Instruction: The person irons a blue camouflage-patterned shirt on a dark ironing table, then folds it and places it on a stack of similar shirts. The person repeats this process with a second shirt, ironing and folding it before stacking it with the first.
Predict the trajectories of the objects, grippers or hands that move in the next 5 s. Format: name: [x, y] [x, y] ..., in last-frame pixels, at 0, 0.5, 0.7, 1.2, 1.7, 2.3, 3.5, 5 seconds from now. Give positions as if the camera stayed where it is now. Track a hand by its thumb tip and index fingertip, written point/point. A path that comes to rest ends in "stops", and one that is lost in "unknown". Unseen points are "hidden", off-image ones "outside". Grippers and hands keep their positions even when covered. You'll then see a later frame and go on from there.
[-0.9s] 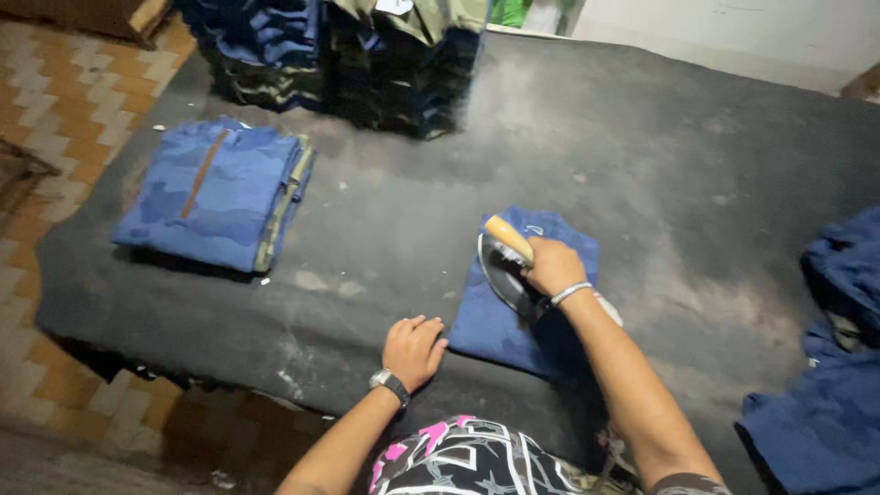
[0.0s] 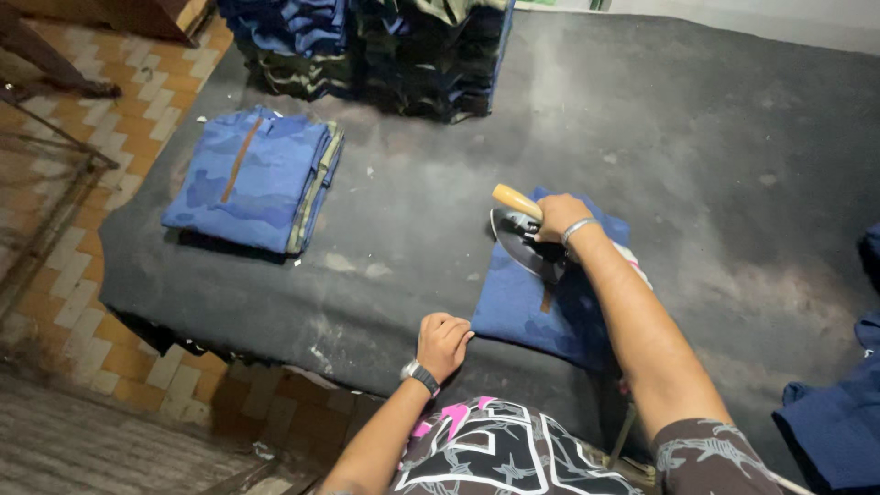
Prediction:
steam iron with wooden handle: [527, 235] [512, 264] [511, 333] [638, 310] [794, 352] stops
folded blue camouflage shirt: [549, 286] [549, 286] [549, 286] [549, 286] [549, 286] [561, 284] [255, 157] hidden
left hand: [470, 331]/[467, 325] [464, 338]/[462, 336] [442, 314]/[440, 315] [422, 316]/[423, 313] [469, 316]/[463, 314] [486, 319]/[482, 316] [188, 202]/[184, 206] [485, 285]/[488, 280]
right hand: [537, 236]/[539, 216] [528, 271]/[530, 253] [527, 341]/[525, 322] [642, 330]/[663, 313] [695, 311]/[731, 295] [615, 243]/[619, 249] [328, 138]/[327, 101] [662, 411]/[673, 409]

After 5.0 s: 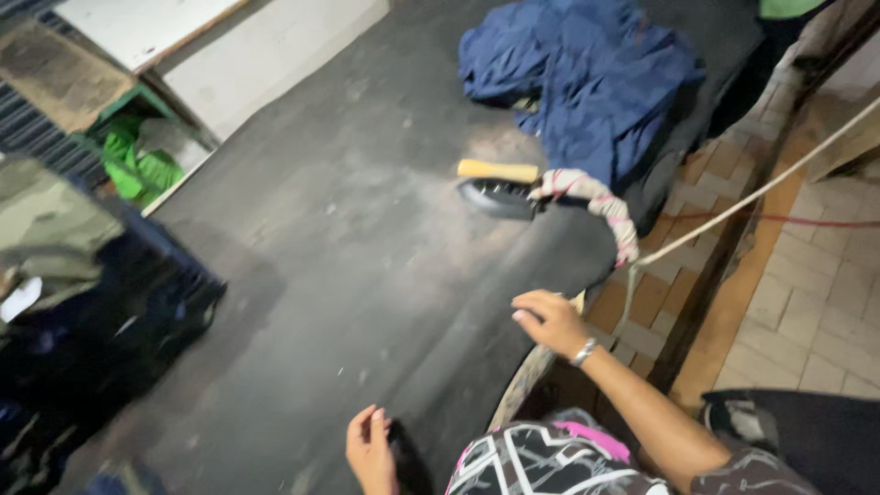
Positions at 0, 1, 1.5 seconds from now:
loose blue camouflage shirt: [608, 89] [593, 103] [615, 89]
left hand: [376, 416]/[373, 411] [425, 372]/[420, 371] [423, 396]/[419, 394]
right hand: [518, 314]/[518, 305] [598, 162]/[621, 159] [541, 74]/[545, 74]

